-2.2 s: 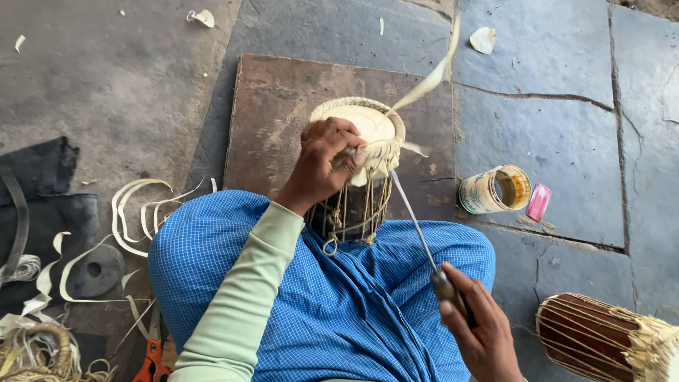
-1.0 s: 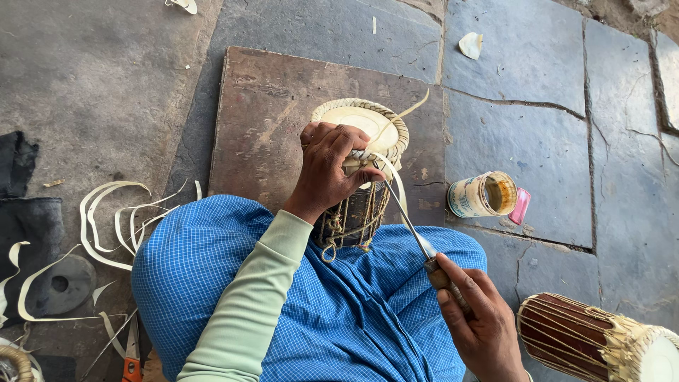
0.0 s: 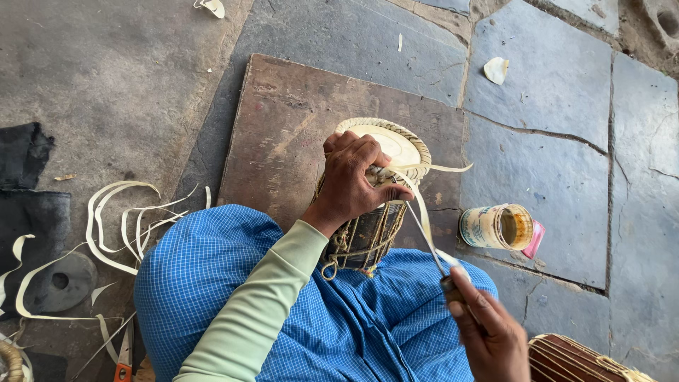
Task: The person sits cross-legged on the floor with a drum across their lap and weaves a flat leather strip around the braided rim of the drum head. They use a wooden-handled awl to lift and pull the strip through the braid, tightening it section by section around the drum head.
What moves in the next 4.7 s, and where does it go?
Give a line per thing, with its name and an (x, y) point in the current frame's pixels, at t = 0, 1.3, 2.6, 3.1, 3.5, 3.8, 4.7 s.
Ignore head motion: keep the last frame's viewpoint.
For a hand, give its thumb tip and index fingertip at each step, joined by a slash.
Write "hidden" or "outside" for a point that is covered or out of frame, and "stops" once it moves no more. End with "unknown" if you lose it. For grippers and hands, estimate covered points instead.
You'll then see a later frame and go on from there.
small laced drum with braided rim: (371, 191) (365, 181) (378, 220) stops
wooden-handled awl: (443, 276) (401, 266) (378, 316) stops
flat cream leather strip: (422, 210) (407, 196) (467, 220) (472, 252) (472, 268) (477, 256) (478, 260)
left hand: (413, 204)/(380, 168) (404, 186)/(367, 162) (386, 252)/(389, 250) (393, 285)/(381, 272) (389, 263)/(376, 259) (378, 245)/(367, 242) (377, 244)/(366, 243)
right hand: (459, 306)/(459, 275) (424, 281)/(410, 257) (393, 287)/(388, 275) (399, 289)/(391, 264) (393, 292)/(397, 253) (391, 293)/(398, 254) (391, 291)/(394, 259)

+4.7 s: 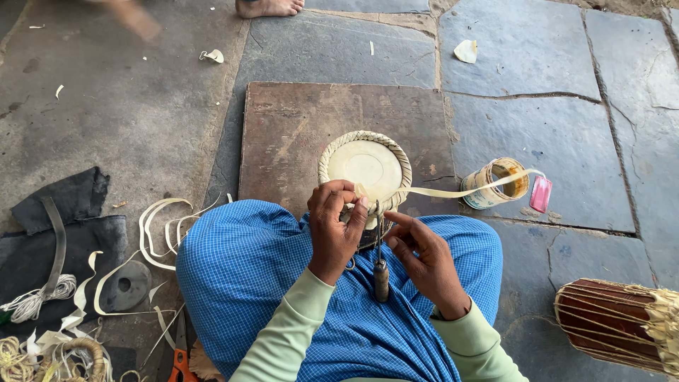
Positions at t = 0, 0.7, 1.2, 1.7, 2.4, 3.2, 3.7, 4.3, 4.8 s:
small laced drum with braided rim: (364, 180) (363, 180) (364, 179) (356, 163) (364, 182) (365, 184) (373, 176) (367, 186) (366, 187)
wooden-handled awl: (380, 263) (380, 263) (380, 263) (386, 216) (387, 329) (387, 329) (387, 329) (391, 342) (508, 228)
flat cream leather strip: (454, 194) (428, 151) (446, 214) (360, 74) (367, 153) (363, 135) (441, 217) (425, 141) (440, 169)
left hand: (366, 200)/(358, 202) (375, 203)/(366, 205) (383, 213)/(378, 203) (352, 130)/(347, 129) (377, 216)/(372, 215) (372, 226)/(368, 210) (390, 204)/(384, 205) (379, 211)/(368, 216) (380, 213)/(379, 207)
right hand: (389, 241)/(387, 215) (384, 214)/(385, 196) (393, 211)/(396, 209) (379, 266)/(379, 257) (382, 230)/(390, 221) (377, 245)/(381, 246) (379, 233)/(382, 231) (434, 376)/(417, 344) (607, 251)/(577, 247)

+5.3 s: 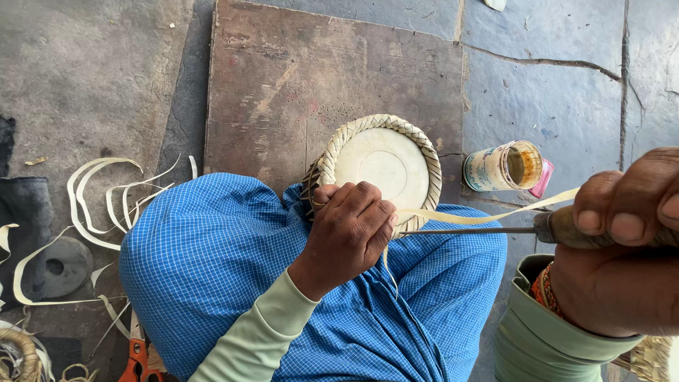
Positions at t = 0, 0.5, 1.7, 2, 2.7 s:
wooden-handled awl: (539, 228) (491, 222) (579, 279) (572, 324) (517, 294)
flat cream leather strip: (477, 220) (443, 233) (486, 228) (486, 271) (482, 271)
left hand: (394, 219)/(392, 211) (400, 248)/(398, 228) (397, 256)/(397, 236) (396, 258)/(399, 236) (397, 247)/(397, 226)
right hand: (669, 249)/(634, 258) (665, 264)/(674, 273) outside/(642, 320) (625, 362)/(590, 307) (546, 345)/(525, 301)

